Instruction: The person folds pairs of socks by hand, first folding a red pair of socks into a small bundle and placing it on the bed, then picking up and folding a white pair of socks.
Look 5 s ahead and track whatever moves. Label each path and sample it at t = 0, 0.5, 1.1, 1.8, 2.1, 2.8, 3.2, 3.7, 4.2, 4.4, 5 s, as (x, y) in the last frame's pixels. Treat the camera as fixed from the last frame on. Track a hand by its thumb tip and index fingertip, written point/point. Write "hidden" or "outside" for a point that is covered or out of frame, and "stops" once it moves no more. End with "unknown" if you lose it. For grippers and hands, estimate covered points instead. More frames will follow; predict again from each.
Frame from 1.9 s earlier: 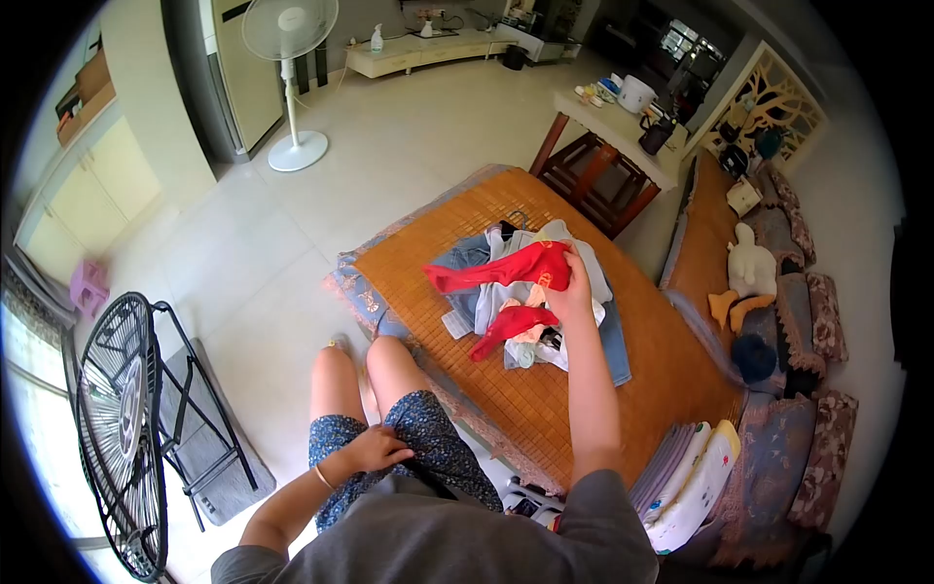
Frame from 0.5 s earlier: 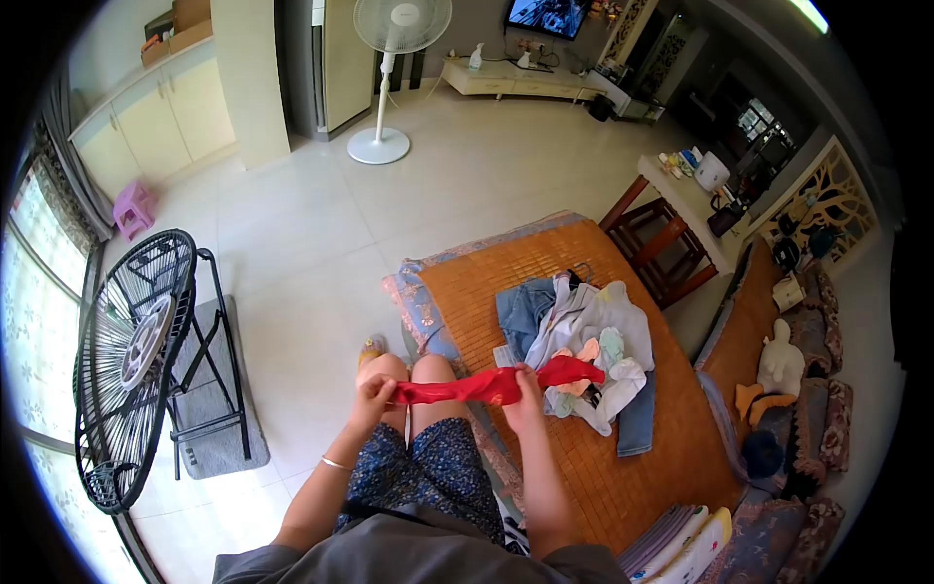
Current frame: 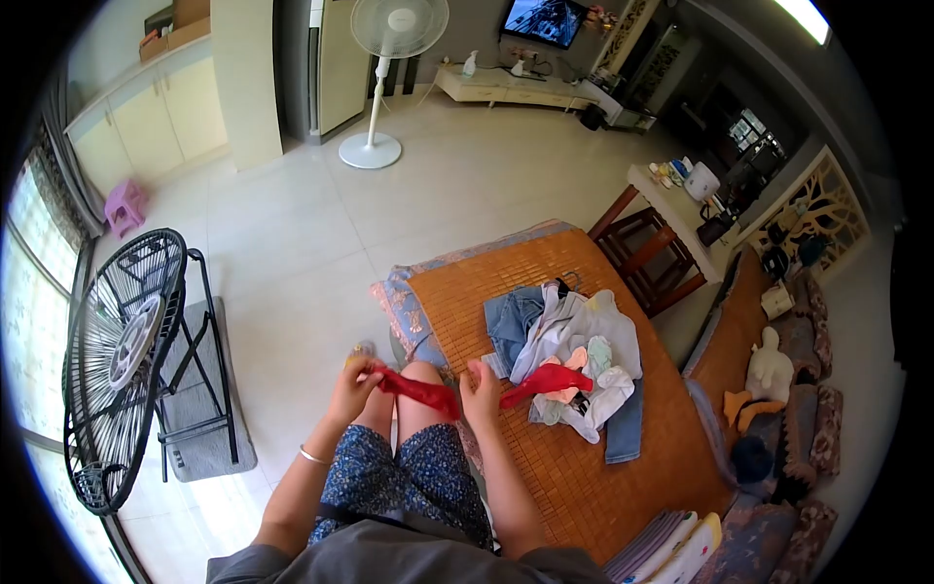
red sock with gold print: (419, 391) (404, 370) (392, 365) (416, 350) (409, 343) (402, 363) (401, 358) (398, 364) (407, 363) (409, 359) (420, 360)
left hand: (379, 374)/(381, 369) (377, 330)/(374, 317) (384, 337)/(380, 321) (404, 341)/(399, 325) (401, 338)/(401, 323) (401, 345)/(393, 336) (396, 335)/(400, 332) stops
right hand: (466, 372)/(472, 364) (412, 343)/(414, 334) (411, 350)/(415, 345) (423, 344)/(434, 342) (421, 345)/(420, 339) (423, 347)/(424, 342) (421, 345)/(423, 333) (417, 352)/(422, 340) (424, 349)/(425, 344) (424, 350)/(430, 343) (450, 338)/(447, 336)

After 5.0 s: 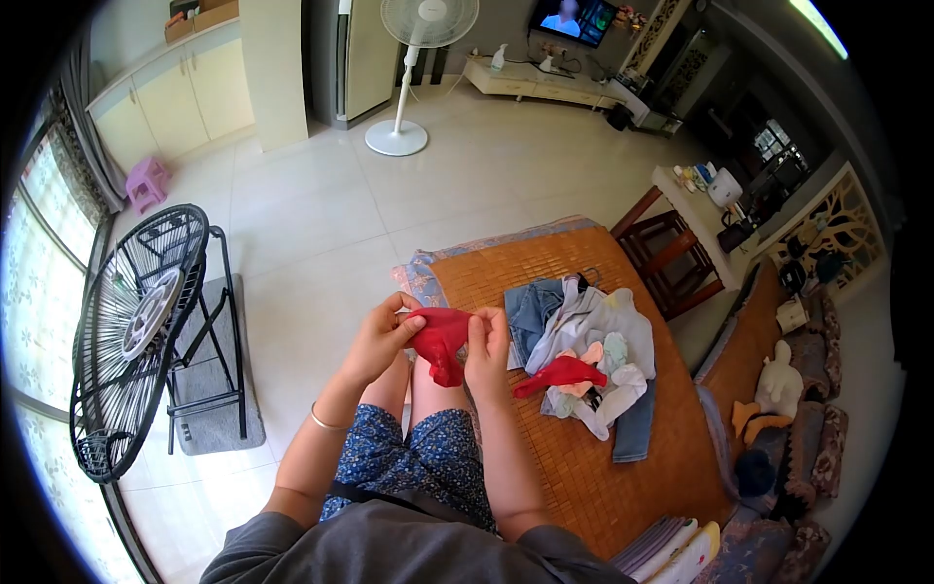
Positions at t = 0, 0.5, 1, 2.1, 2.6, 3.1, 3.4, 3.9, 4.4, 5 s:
red sock with gold print: (441, 339) (437, 336) (449, 331) (438, 332) (443, 335) (440, 330) (449, 352) (446, 350) (440, 365) (443, 385)
left hand: (422, 315)/(420, 314) (415, 310)/(421, 315) (436, 334)/(437, 332) (429, 312)/(438, 319) (413, 310)/(421, 314) (411, 308)/(424, 299) (432, 337)/(439, 344) (419, 316)/(430, 323) (429, 347)/(434, 355) (431, 383)/(422, 369)
right hand: (472, 318)/(468, 317) (469, 312)/(463, 313) (481, 309)/(474, 309) (457, 328)/(455, 333) (482, 326)/(487, 328) (462, 332)/(454, 334) (467, 333)/(463, 336) (479, 331)/(466, 335) (458, 349)/(443, 352) (453, 385)/(460, 389)

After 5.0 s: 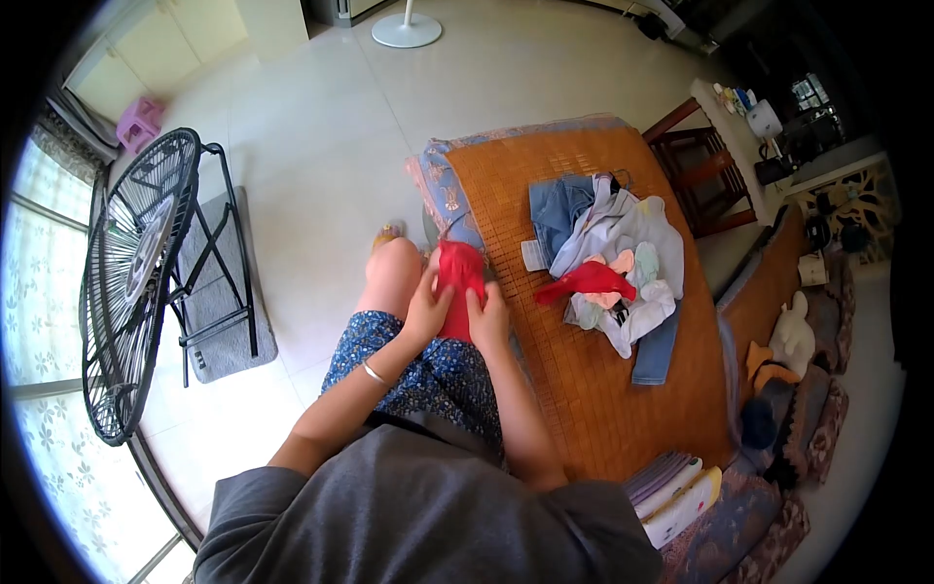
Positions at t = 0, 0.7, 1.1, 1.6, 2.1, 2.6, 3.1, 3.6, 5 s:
red sock with gold print: (460, 289) (459, 314) (464, 312) stops
left hand: (446, 286)/(437, 270) (446, 262)/(442, 270) (447, 263)/(442, 262) (467, 289)/(465, 256) (459, 281)/(459, 255) (456, 314)/(455, 298) (450, 303)/(448, 300) (451, 296)/(448, 298) (470, 335)/(475, 301)
right hand: (470, 289)/(479, 294) (473, 261)/(474, 271) (478, 262)/(482, 268) (481, 265)/(487, 272) (491, 280)/(487, 277) (472, 318)/(476, 308) (477, 308)/(477, 310) (474, 303)/(474, 307) (492, 330)/(491, 307)

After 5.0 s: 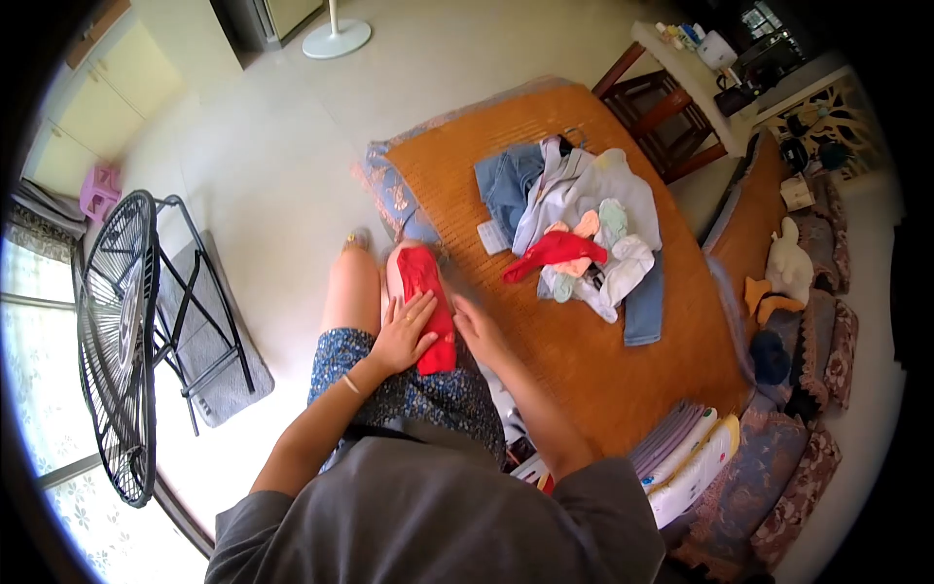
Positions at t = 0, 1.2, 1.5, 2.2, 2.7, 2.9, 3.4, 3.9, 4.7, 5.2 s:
red sock with gold print: (556, 250) (506, 201) (419, 229) (416, 230) (400, 247) (404, 251) (419, 251) (409, 246) (410, 254) (423, 242)
left hand: (434, 335)/(432, 300) (431, 266)/(427, 228) (407, 245)/(408, 221) (396, 237)/(390, 222) (384, 238)/(387, 218) (382, 234)/(386, 217) (395, 234)/(394, 228) (381, 235)/(389, 226) (394, 243)/(402, 234) (399, 247)/(404, 247)
right hand: (455, 326)/(451, 302) (521, 171)/(528, 164) (424, 212)/(432, 207) (412, 238)/(427, 239) (404, 242)/(412, 236) (411, 236)/(414, 233) (431, 220)/(429, 227) (416, 241)/(422, 240) (412, 245)/(418, 243) (442, 214)/(440, 218)

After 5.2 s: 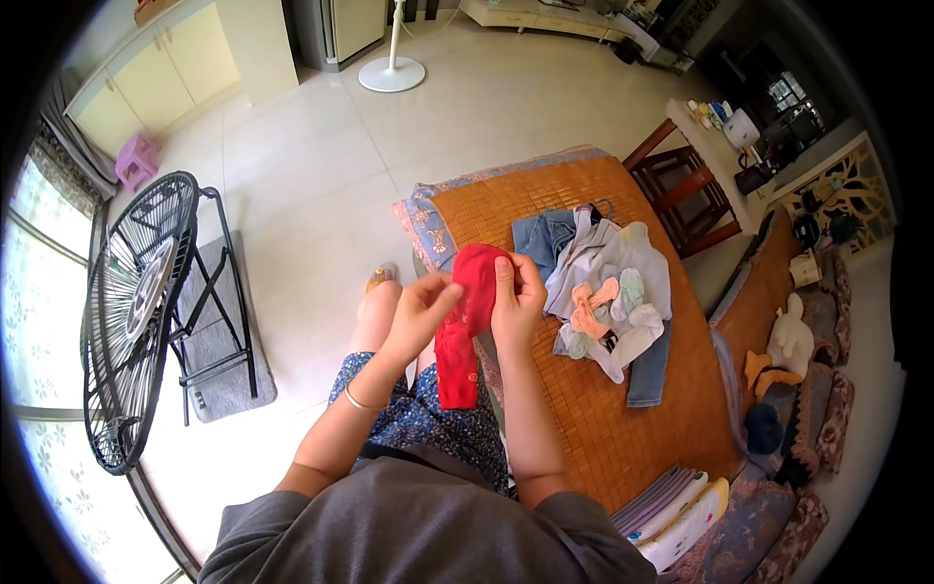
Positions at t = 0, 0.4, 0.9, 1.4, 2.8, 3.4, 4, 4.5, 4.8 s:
red sock with gold print: (476, 282) (466, 268) (458, 288) (453, 305) (459, 321) (462, 322) (463, 295) (454, 337) (456, 345)
left hand: (463, 281)/(464, 282) (447, 269)/(450, 278) (435, 260)/(441, 268) (438, 276)/(448, 288) (439, 293)/(455, 298) (450, 306)/(454, 292) (451, 280)/(448, 269) (445, 350)/(436, 348) (457, 370)/(447, 371)
right hand: (502, 259)/(497, 263) (485, 279)/(478, 291) (494, 270)/(488, 274) (475, 289)/(465, 300) (486, 288)/(484, 293) (494, 297)/(489, 307) (486, 277)/(479, 285) (469, 350)/(473, 359) (475, 359)/(477, 368)

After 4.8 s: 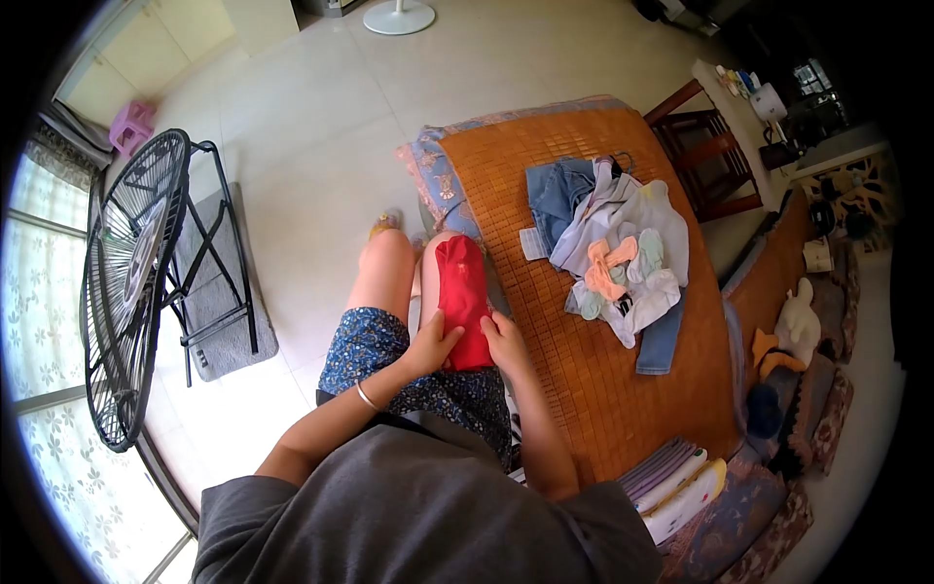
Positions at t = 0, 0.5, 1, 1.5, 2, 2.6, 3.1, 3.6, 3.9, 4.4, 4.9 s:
left hand: (463, 330)/(452, 329) (455, 318)/(448, 311) (453, 332)/(451, 326) (451, 331)/(446, 325) (432, 271)/(429, 285) (439, 249)/(429, 252) (455, 287)/(458, 276) (449, 303)/(451, 296) (449, 295)/(449, 291) (449, 302)/(453, 297) (436, 301)/(442, 288)
right hand: (483, 318)/(485, 326) (487, 256)/(483, 263) (470, 264)/(471, 258) (464, 243)/(466, 243) (462, 242)/(463, 245) (468, 243)/(473, 248) (483, 250)/(479, 252) (472, 302)/(474, 293) (471, 299)/(474, 295) (469, 314)/(470, 300) (473, 331)/(476, 302)

